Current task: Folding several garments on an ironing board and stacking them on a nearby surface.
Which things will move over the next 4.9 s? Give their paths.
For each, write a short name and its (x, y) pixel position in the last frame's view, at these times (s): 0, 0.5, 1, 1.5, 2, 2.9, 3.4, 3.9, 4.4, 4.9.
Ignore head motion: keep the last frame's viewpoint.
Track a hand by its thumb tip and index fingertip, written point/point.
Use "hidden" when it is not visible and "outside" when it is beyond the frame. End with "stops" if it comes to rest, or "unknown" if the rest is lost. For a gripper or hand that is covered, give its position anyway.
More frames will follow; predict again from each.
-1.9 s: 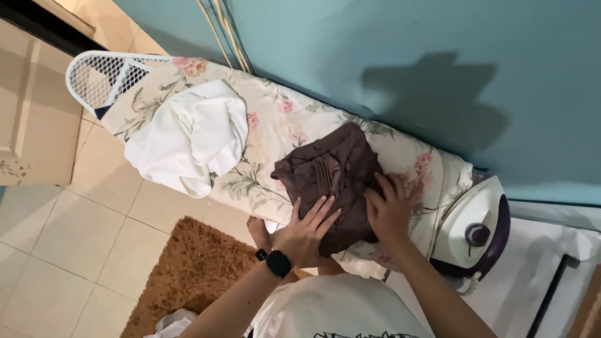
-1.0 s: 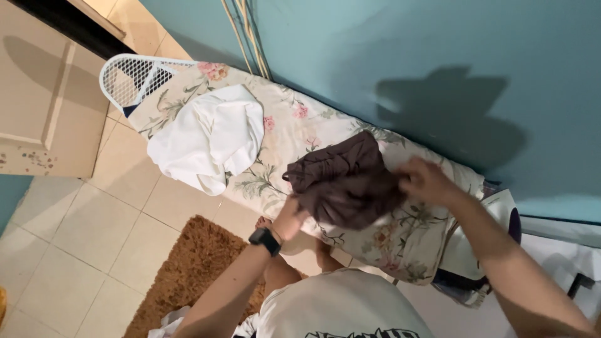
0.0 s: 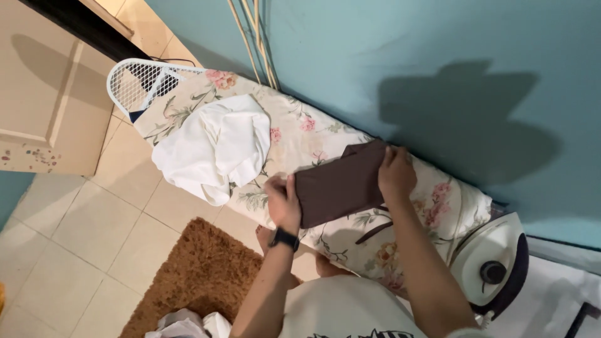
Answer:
dark brown garment: (340, 186) (335, 185) (321, 182) (71, 263) outside outside outside outside outside outside
left hand: (292, 180)/(280, 181) (317, 186)/(289, 175) (281, 179)/(284, 175) outside/(7, 291) outside outside outside outside outside outside
right hand: (386, 150)/(392, 154) (361, 164)/(373, 151) (341, 154)/(346, 153) (54, 220)/(69, 216) outside outside outside outside outside outside

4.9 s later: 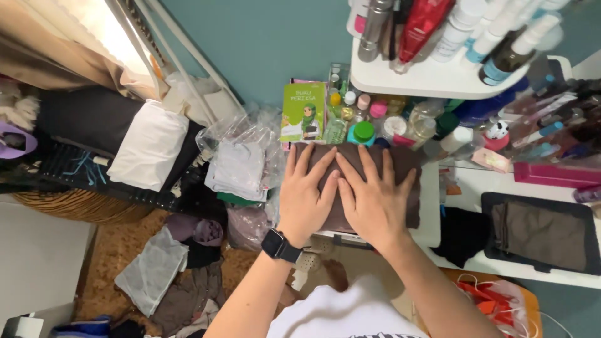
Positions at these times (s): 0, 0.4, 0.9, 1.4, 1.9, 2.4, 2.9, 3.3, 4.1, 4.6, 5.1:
dark brown garment: (349, 186) (345, 189) (334, 200) (341, 216) (341, 216) hidden hidden hidden hidden hidden hidden
left hand: (337, 175)/(335, 150) (339, 173)/(331, 144) (294, 187)/(276, 158) (197, 295)/(189, 275) outside outside outside outside outside unknown
right hand: (342, 184)/(342, 158) (347, 179)/(349, 149) (374, 191)/(376, 159) (225, 304)/(209, 294) outside outside outside outside outside unknown

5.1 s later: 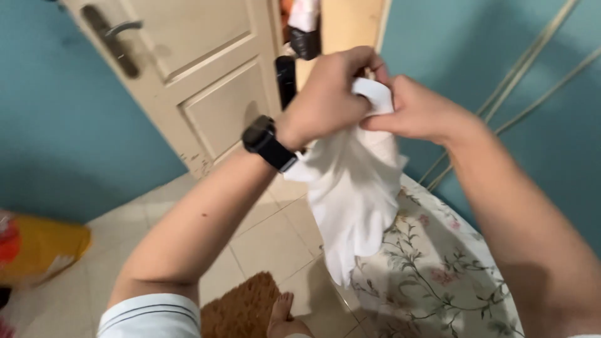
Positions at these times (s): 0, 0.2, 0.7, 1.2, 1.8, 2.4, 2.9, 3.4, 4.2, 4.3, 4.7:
white garment: (355, 183) (348, 190) (285, 214) (288, 258) (274, 260) (192, 259) (186, 214) (186, 242) (143, 271) (159, 259) (214, 199)
left hand: (366, 95)/(373, 79) (354, 162)/(347, 103) (221, 194)/(215, 191) (212, 274)/(237, 274) (256, 299)/(251, 264) (116, 229)/(91, 223) (88, 202)/(80, 195) (106, 224)/(117, 217) (109, 199)/(105, 184) (120, 215)/(118, 177) (116, 231)/(119, 225)
right hand: (369, 123)/(365, 107) (360, 115)/(346, 112) (364, 109)/(354, 114) (309, 181)/(299, 184) (268, 221)/(269, 229) (268, 218)/(271, 202) (227, 164)/(235, 156) (188, 186)/(185, 184) (133, 222)/(139, 194) (166, 202)/(172, 194) (200, 114)/(209, 111)

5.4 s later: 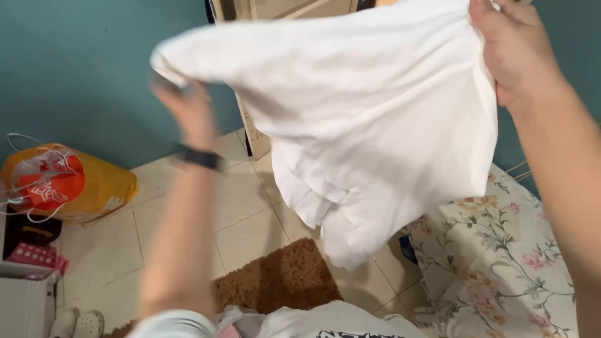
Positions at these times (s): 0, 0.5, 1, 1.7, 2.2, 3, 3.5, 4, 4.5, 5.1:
white garment: (371, 117) (453, 159) (378, 144) (358, 123) (362, 136) (458, 107) (466, 70) (452, 1) (557, 192) (543, 256)
left hand: (205, 79)/(174, 70) (373, 171)/(381, 175) (301, 105)/(295, 103) (229, 30)/(230, 21) (246, 36)/(240, 29) (345, 35)/(328, 31) outside outside (542, 266)/(553, 260) outside
right hand: (474, 2)/outside (539, 16)/(545, 51) (556, 44)/(567, 62) (512, 61)/(513, 29) (534, 84)/(540, 79) outside (585, 10)/(589, 5) unknown

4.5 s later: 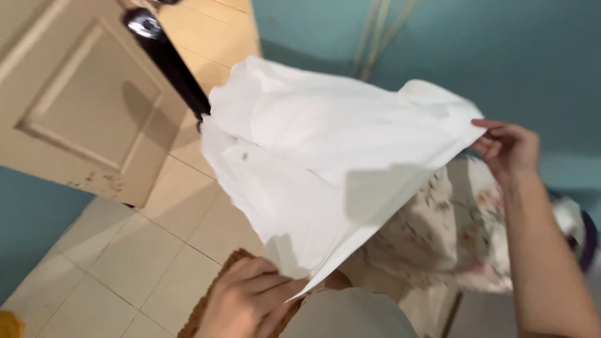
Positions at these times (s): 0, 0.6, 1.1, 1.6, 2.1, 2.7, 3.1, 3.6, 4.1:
white garment: (324, 160) (372, 197) (398, 207) (400, 192) (399, 205) (398, 209) (384, 200) (323, 160) (305, 81)
left hand: (295, 294)/(302, 279) (406, 323)/(410, 312) (471, 306)/(469, 299) (434, 273)/(431, 265) (467, 303)/(460, 296) (471, 337)/(465, 331) (350, 330)/(356, 320) outside unknown
right hand: (490, 128)/(481, 123) (496, 190)/(493, 171) (512, 209)/(521, 203) (506, 195)/(511, 178) (510, 189)/(517, 193) (500, 161)/(504, 164) (502, 139)/(495, 140) outside outside

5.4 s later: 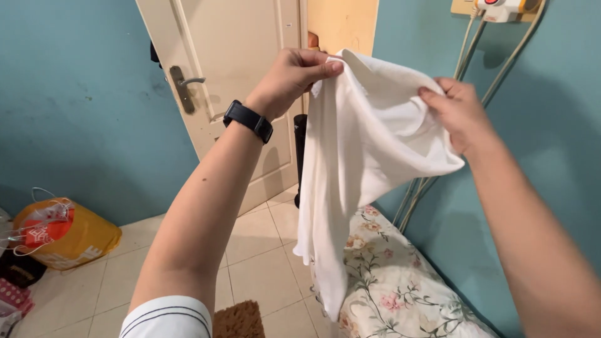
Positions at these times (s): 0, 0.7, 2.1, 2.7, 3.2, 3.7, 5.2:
white garment: (357, 150) (363, 158) (381, 137) (369, 104) (345, 106) (385, 141) (418, 325)
left hand: (338, 65)/(341, 69) (324, 53)/(330, 64) (347, 81)/(349, 76) (327, 47)/(332, 45) (327, 46)/(327, 47) (418, 65)/(414, 67) (400, 281)/(408, 272)
right hand: (420, 93)/(414, 92) (442, 144)/(437, 122) (464, 59)/(464, 53) (468, 63)/(465, 58) (394, 83)/(396, 79) (386, 164)/(411, 145) outside

